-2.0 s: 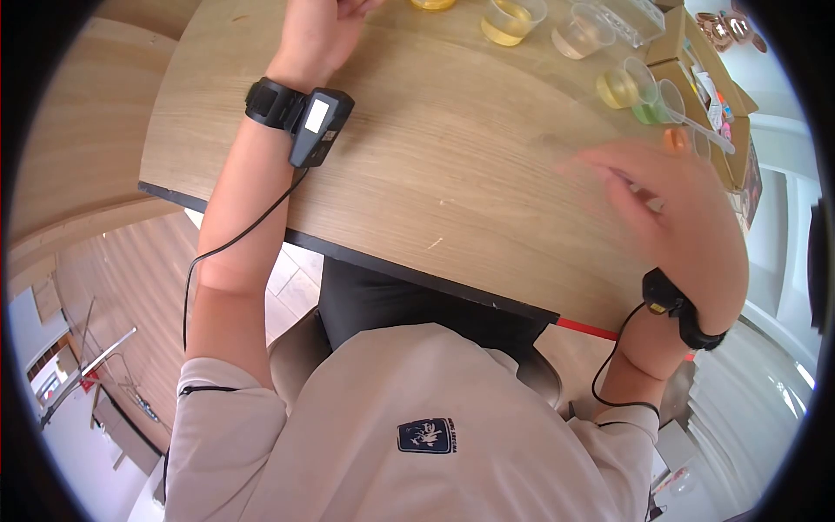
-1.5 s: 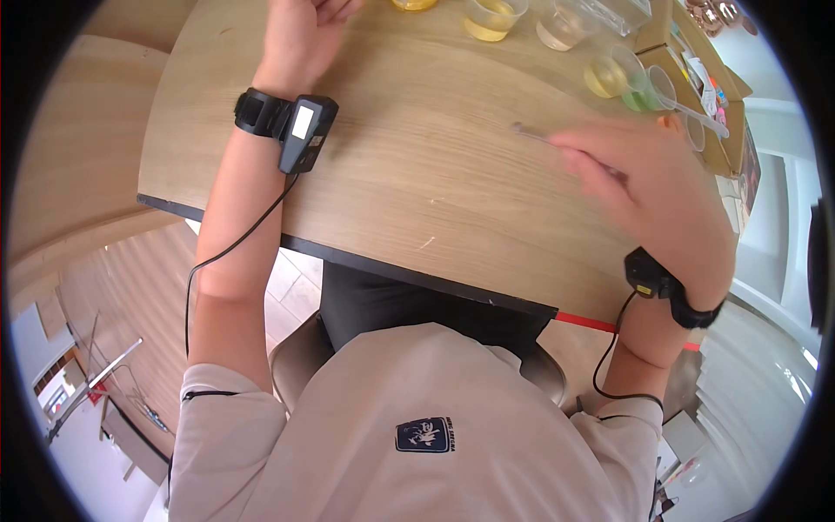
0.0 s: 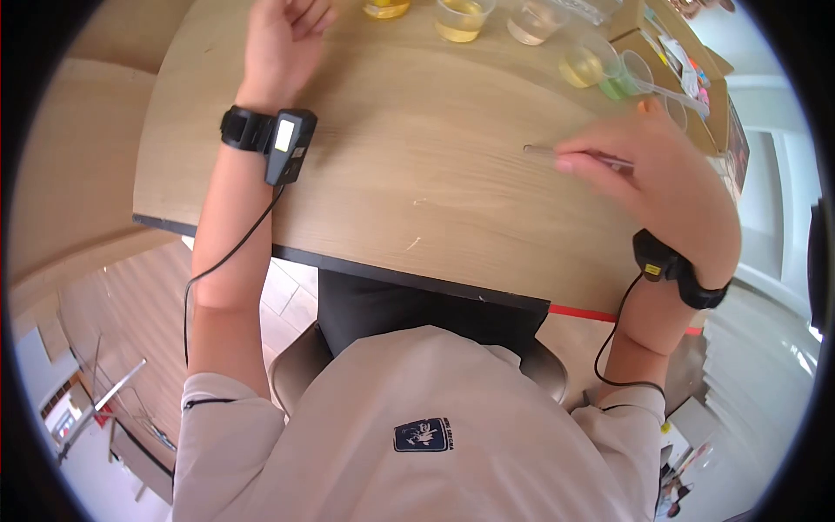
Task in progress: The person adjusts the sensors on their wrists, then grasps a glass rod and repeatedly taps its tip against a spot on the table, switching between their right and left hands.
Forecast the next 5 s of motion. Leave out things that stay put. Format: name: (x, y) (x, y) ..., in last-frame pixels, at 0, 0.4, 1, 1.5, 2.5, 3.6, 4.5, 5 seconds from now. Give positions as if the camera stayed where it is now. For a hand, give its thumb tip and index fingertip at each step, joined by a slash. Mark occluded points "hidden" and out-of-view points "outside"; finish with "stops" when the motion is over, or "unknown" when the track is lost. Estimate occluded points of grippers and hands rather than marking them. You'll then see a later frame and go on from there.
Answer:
glass stirring rod: (579, 154) (645, 146) (622, 122) (607, 116) (505, 128) (638, 136) (650, 150) (645, 151)
right hand: (588, 159)/(586, 147) (619, 151)/(615, 142) (624, 129)/(625, 119) (609, 124)/(620, 116) (536, 136)/(528, 123) (637, 130)/(635, 137) (644, 144)/(650, 160) (647, 157)/(653, 160)

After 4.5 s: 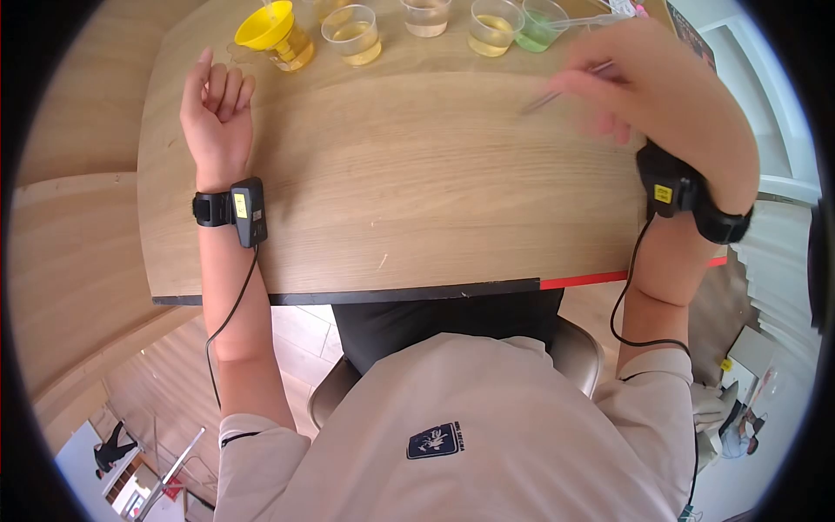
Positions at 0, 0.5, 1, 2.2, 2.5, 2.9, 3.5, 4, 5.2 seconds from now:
glass stirring rod: (568, 86) (557, 89) (588, 83) (525, 68) (551, 77) (521, 76) (527, 77) (545, 67) (627, 104)
left hand: (207, 59)/(203, 95) (208, 57)/(203, 91) (210, 54)/(201, 96) (205, 56)/(199, 96) (204, 58)/(200, 98) (203, 59)/(199, 97) (201, 57)/(195, 101) (199, 59)/(193, 103) (172, 73)/(175, 105)
right hand: (555, 84)/(574, 96) (557, 95)/(573, 95) (597, 77)/(594, 66) (545, 62)/(544, 61) (561, 70)/(561, 71) (532, 73)/(542, 72) (547, 72)/(551, 64) (564, 65)/(568, 68) (640, 103)/(633, 99)

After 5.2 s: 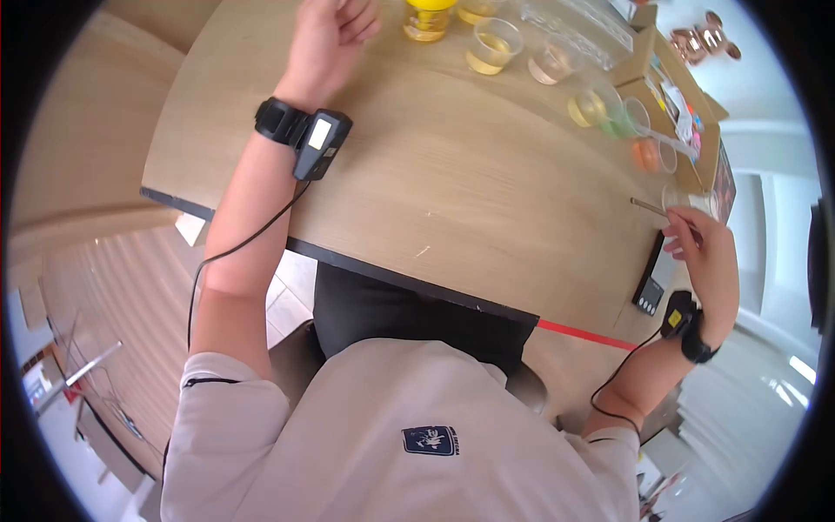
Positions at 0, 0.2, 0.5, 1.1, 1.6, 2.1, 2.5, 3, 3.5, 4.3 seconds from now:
glass stirring rod: (665, 214) (650, 194) (651, 206) (670, 253) (634, 235) (598, 177) (617, 159) (664, 210) (660, 226) (668, 223)
left hand: outside/(337, 1) outside/(338, 6) outside/(343, 8) outside/(363, 5) outside/(370, 11) outside/(353, 16) outside/(353, 16) outside/(353, 12) outside/(350, 15) outside/(347, 13)
right hand: (675, 218)/(670, 212) (662, 210)/(657, 197) (671, 229)/(661, 213) (681, 262)/(673, 252) (645, 258)/(640, 253) (596, 187)/(593, 185) (625, 166)/(620, 169) (669, 212)/(660, 213) (666, 225)/(660, 228) (676, 224)/(669, 233)

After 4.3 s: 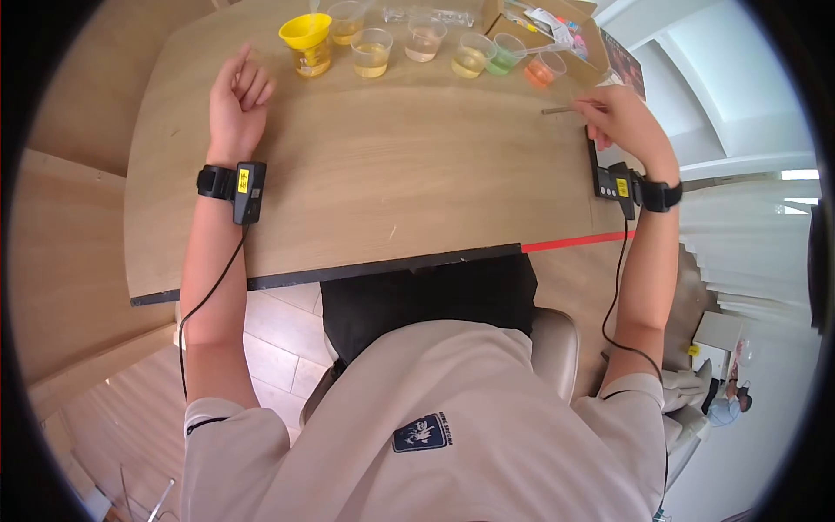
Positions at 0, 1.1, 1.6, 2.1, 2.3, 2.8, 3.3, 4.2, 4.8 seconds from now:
glass stirring rod: (574, 108) (467, 107) (501, 77) (486, 94) (480, 79) (489, 74) (506, 95) (504, 93) (425, 71)
left hand: (245, 51)/(232, 81) (243, 51)/(229, 85) (236, 51)/(229, 82) (243, 50)/(228, 87) (242, 50)/(227, 86) (241, 52)/(226, 87) (245, 49)/(229, 85) (388, 455)/(338, 389) outside
right hand: (581, 104)/(581, 116) (479, 110)/(488, 118) (501, 77)/(508, 83) (485, 99)/(484, 94) (492, 85)/(485, 80) (496, 89)/(485, 78) (513, 100)/(509, 97) (518, 96)/(522, 101) (426, 71)/(433, 74)

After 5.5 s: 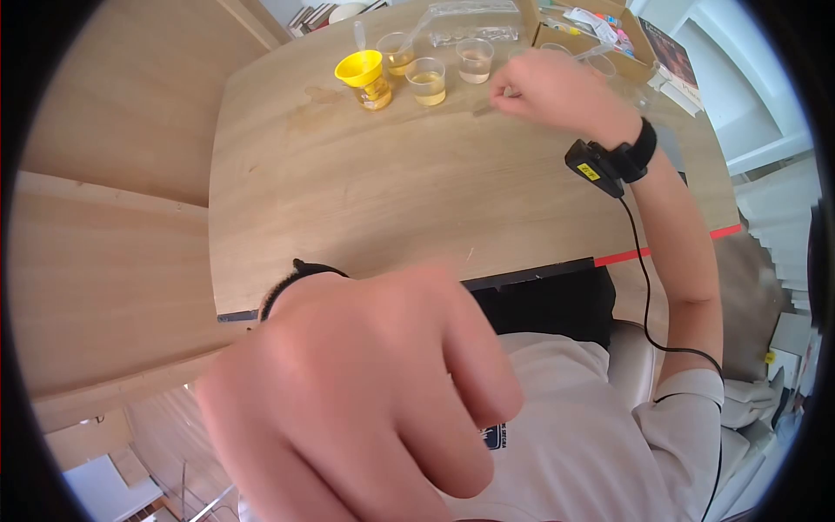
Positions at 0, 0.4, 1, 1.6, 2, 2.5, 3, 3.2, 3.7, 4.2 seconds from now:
glass stirring rod: (496, 104) (488, 97) (493, 103) (572, 107) (632, 139) (535, 164) (474, 96) (476, 117) (531, 107) (623, 172)
left hand: outside (424, 498)/(354, 491) (375, 486)/(314, 476) (317, 457)/(362, 474) (378, 446)/(386, 472) (387, 457)/(348, 465) (333, 458)/(344, 474) (316, 432)/(344, 458) (369, 442)/(383, 461) (361, 414)/(393, 435)
right hand: (504, 100)/(514, 99) (495, 91)/(504, 88) (499, 97)/(503, 90) (581, 107)/(585, 104) (640, 127)/(647, 130) (549, 142)/(551, 132) (474, 87)/(483, 78) (490, 122)/(498, 113) (543, 112)/(548, 112) (637, 168)/(635, 169)

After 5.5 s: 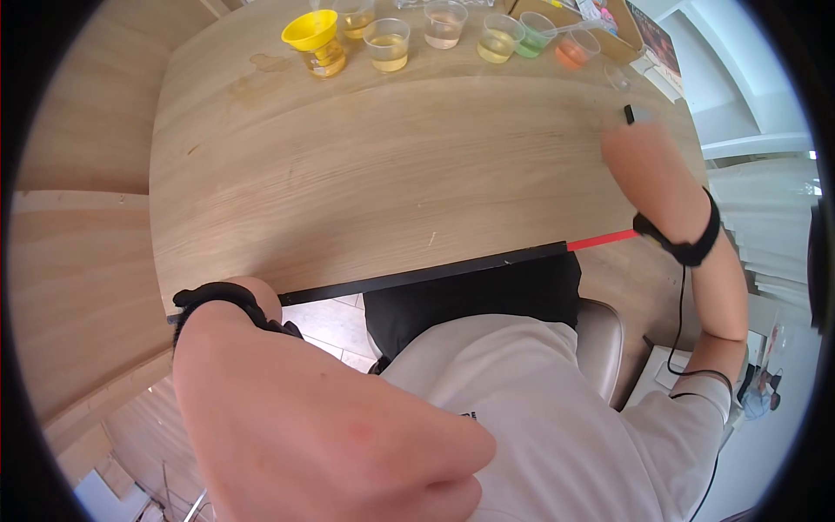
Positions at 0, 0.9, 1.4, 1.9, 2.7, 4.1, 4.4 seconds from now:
glass stirring rod: (607, 147) (566, 101) (580, 90) (562, 104) (623, 146) (488, 112) (462, 86)
left hand: (337, 502)/(385, 507) (445, 487)/(474, 454) (428, 471)/(413, 466) (502, 475)/(557, 467) (438, 455)/(370, 463) (520, 516)/(624, 457) outside/(628, 464)
right hand: (620, 158)/(620, 163) (587, 103)/(574, 88) (597, 108)/(589, 84) (574, 123)/(562, 102) (628, 164)/(624, 146) (509, 136)/(507, 123) (481, 110)/(478, 98)

